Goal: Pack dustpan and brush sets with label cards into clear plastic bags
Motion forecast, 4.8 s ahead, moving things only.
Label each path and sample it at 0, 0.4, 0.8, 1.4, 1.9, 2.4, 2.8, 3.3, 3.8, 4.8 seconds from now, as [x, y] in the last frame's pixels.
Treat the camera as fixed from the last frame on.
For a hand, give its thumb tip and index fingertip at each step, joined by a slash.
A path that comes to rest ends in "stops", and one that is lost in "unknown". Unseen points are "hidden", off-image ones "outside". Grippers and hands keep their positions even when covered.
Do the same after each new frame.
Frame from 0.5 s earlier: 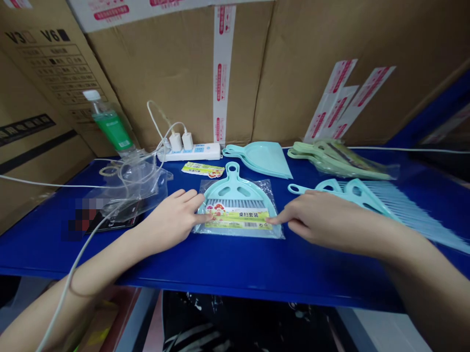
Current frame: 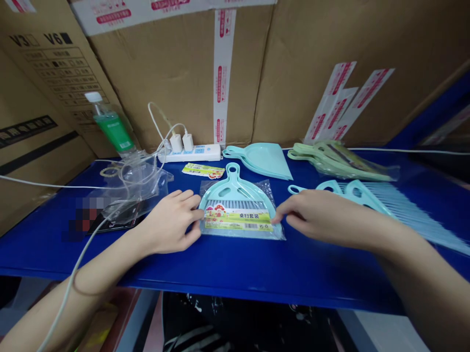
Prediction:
left hand: [200, 220]/[197, 224] [211, 216]/[203, 220] [215, 224]/[222, 223] [214, 224]/[233, 217] [215, 226]/[229, 220] [210, 223]/[215, 222] [194, 220]/[200, 224] [209, 218]/[199, 224] [211, 213]/[207, 218] [209, 223]/[221, 221]
right hand: [289, 212]/[273, 225] [268, 216]/[275, 224] [252, 212]/[264, 219] [254, 224]/[239, 225] [260, 226]/[242, 228] [277, 221]/[260, 232] [289, 219]/[273, 231] [283, 214]/[274, 226] [262, 219]/[267, 222] [273, 223]/[252, 230]

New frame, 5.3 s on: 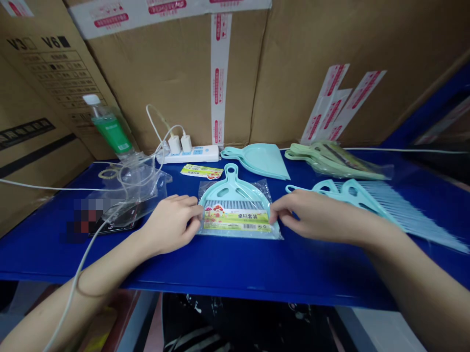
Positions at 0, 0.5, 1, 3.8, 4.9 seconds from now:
bagged blue dustpan and brush set: [236, 207] [236, 207] [239, 202] [339, 151] [339, 151]
left hand: [196, 215]/[197, 224] [202, 207]/[203, 198] [204, 209]/[211, 208] [214, 229]/[226, 227] [263, 169]/[260, 173]
right hand: [285, 214]/[273, 228] [263, 200]/[275, 201] [258, 186]/[266, 181] [342, 143]/[338, 140] [327, 201]/[333, 193]

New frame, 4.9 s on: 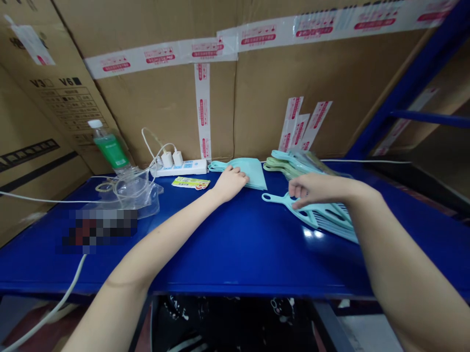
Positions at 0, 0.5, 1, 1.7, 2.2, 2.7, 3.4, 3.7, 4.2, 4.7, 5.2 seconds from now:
light blue dustpan: [248, 172] [244, 175] [214, 218] [217, 223] [217, 230] [220, 228] stops
light blue hand brush: [332, 211] [331, 213] [312, 211] [286, 228] [239, 232] [228, 229] [227, 227] stops
left hand: [242, 181]/[241, 184] [240, 189]/[238, 193] [204, 240]/[206, 244] [209, 251]/[214, 244] [166, 215]/[168, 221] [169, 217]/[178, 210] [184, 206]/[188, 212] [187, 207]/[193, 210] [191, 208]/[197, 211] [190, 211]/[197, 212] [191, 214]/[195, 214]
right hand: [290, 207]/[294, 200] [301, 207]/[296, 205] [273, 198]/[275, 199] [237, 212]/[232, 209] [201, 212]/[193, 201] [190, 216]/[185, 210] [216, 242]/[203, 212] [213, 241]/[199, 216] unknown

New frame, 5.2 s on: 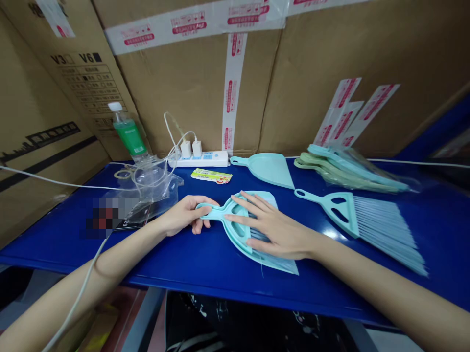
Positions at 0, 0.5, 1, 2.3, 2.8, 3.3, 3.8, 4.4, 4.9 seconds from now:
yellow-green label card: [211, 176] [211, 176] [211, 176] [211, 176] [212, 175] [238, 178] [271, 225] stops
left hand: [218, 210]/[219, 210] [215, 209]/[219, 210] [201, 193]/[205, 189] [195, 199]/[203, 205] [195, 201]/[201, 206] [196, 205]/[208, 209] [197, 207]/[210, 209] [205, 203]/[212, 208] [210, 203]/[213, 212]
right hand: [242, 243]/[223, 216] [253, 239]/[237, 204] [277, 190]/[261, 179] [241, 184]/[238, 185] [228, 179]/[228, 182] [250, 184]/[244, 188] [268, 248]/[256, 233] [270, 255]/[253, 204] [272, 258]/[254, 205]

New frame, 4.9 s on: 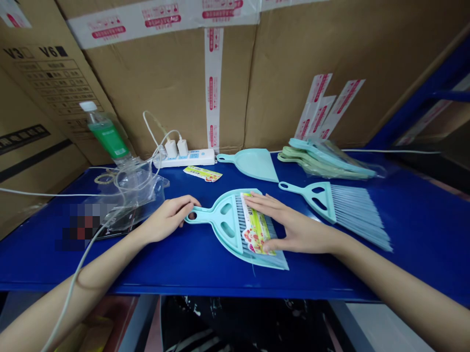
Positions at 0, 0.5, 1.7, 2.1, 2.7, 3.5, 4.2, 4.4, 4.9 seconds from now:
left hand: [196, 204]/[200, 212] [196, 205]/[199, 214] [196, 205]/[199, 214] [196, 204]/[200, 213] [195, 202]/[200, 208] [189, 195]/[193, 194] [159, 220]/[167, 218] [154, 220]/[163, 219] [148, 212]/[152, 213]
right hand: [258, 251]/[239, 201] [259, 254]/[240, 204] [266, 254]/[242, 204] [265, 263]/[238, 208] [277, 185]/[259, 178] [272, 188]/[265, 187] [267, 204]/[271, 211] stops

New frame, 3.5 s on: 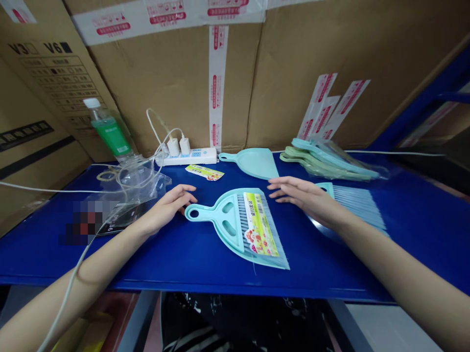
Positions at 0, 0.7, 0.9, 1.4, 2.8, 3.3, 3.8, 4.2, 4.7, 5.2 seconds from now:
clear plastic bag: [137, 192] [137, 192] [137, 192] [130, 191] [137, 183] [138, 185] [137, 183] [138, 181] [139, 181] [144, 180]
left hand: [191, 193]/[195, 192] [161, 217]/[169, 215] [156, 217]/[165, 217] [151, 209]/[154, 210] [153, 196]/[162, 194] [168, 199]/[158, 209] [166, 196]/[159, 190] [157, 206]/[167, 201] [164, 205]/[165, 205] [154, 214]/[171, 209]
right hand: [275, 187]/[268, 186] [269, 203]/[273, 210] [268, 204]/[273, 210] [267, 205]/[271, 211] stops

